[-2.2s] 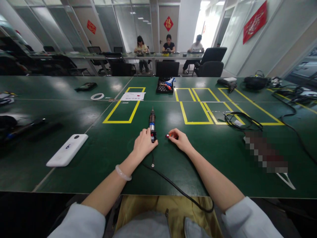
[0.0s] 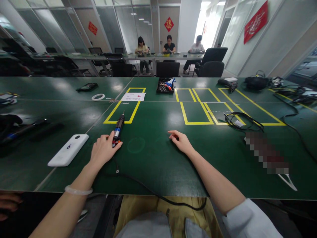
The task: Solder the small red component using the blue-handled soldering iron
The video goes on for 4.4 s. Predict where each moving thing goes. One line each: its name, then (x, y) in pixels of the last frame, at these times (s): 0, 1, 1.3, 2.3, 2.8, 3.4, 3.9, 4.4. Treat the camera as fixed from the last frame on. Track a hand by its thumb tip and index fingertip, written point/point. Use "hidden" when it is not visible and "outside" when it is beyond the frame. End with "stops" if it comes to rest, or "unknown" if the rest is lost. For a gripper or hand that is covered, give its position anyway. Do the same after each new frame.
black and blue corded soldering tool: (118, 130) (101, 133) (101, 133) (101, 133) (101, 133) (101, 133) (101, 133) hidden
left hand: (121, 142)/(114, 133) (154, 129)/(157, 129) (172, 134)/(172, 131) (170, 138)/(168, 134) (169, 137)/(168, 135) (165, 133)/(167, 131) (112, 143)/(104, 134) unknown

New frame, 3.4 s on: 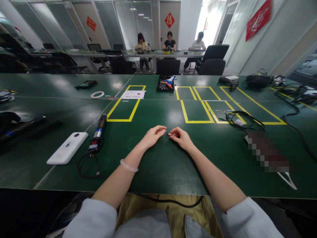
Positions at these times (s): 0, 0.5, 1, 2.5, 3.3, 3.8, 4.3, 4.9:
black and blue corded soldering tool: (99, 132) (99, 132) hidden (166, 123) (136, 125) (101, 129) (98, 130) (98, 130)
left hand: (165, 132)/(167, 129) (111, 141)/(103, 132) unknown

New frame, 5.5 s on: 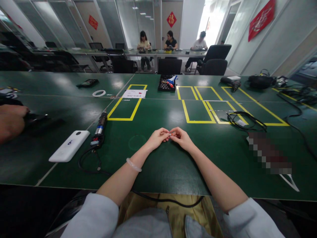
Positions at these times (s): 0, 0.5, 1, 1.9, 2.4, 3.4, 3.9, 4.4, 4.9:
black and blue corded soldering tool: (100, 129) (100, 129) (100, 129) (101, 126) (111, 127) (169, 126) (169, 124) (142, 127) (104, 130)
left hand: (170, 135)/(169, 134) (169, 136)/(168, 134) (169, 137)/(168, 134) (111, 138)/(101, 129) (118, 140)/(111, 131) (170, 141)/(168, 127) (173, 137)/(168, 125) (143, 140)/(139, 128) (105, 142)/(99, 133)

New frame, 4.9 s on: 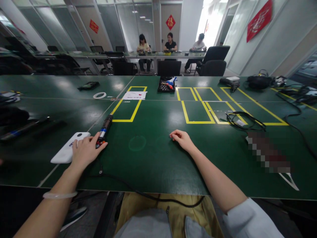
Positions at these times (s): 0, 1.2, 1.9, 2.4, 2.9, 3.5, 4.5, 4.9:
black and blue corded soldering tool: (105, 131) (100, 129) (100, 129) (100, 129) (100, 129) (100, 129) (141, 124) (163, 124)
left hand: (106, 143)/(99, 134) (170, 133)/(171, 132) (169, 137)/(168, 135) (169, 137)/(167, 134) (168, 136)/(167, 135) (113, 137)/(108, 129) (150, 140)/(144, 132) (169, 141)/(164, 130)

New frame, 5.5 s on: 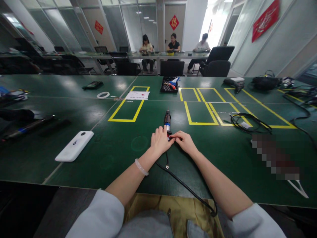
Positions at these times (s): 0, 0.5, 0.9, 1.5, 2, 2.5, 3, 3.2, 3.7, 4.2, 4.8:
black and blue corded soldering tool: (167, 124) (160, 125) (122, 129) (105, 127) (103, 130) stops
left hand: (174, 138)/(167, 127) (163, 139)/(158, 127) (125, 141)/(119, 130) (106, 139)/(102, 140) (168, 132)/(170, 130) (168, 133)/(170, 134) (171, 139)/(170, 136) (171, 139)/(170, 135) (171, 140)/(170, 136) (170, 137)/(170, 136) (168, 135)/(169, 134)

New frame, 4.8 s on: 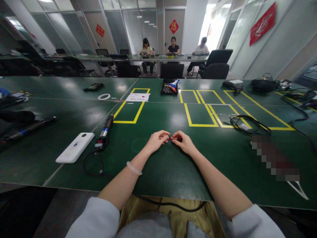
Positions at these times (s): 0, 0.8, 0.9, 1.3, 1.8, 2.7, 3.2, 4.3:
black and blue corded soldering tool: (105, 132) (105, 131) (107, 131) (139, 128) (171, 127) (168, 126) (134, 129) (104, 132)
left hand: (169, 137)/(170, 135) (107, 146)/(102, 136) (110, 145)/(105, 136) (143, 143)/(139, 132) (172, 143)/(170, 131) (171, 139)/(167, 127) (136, 140)/(130, 130) (143, 131)/(145, 129)

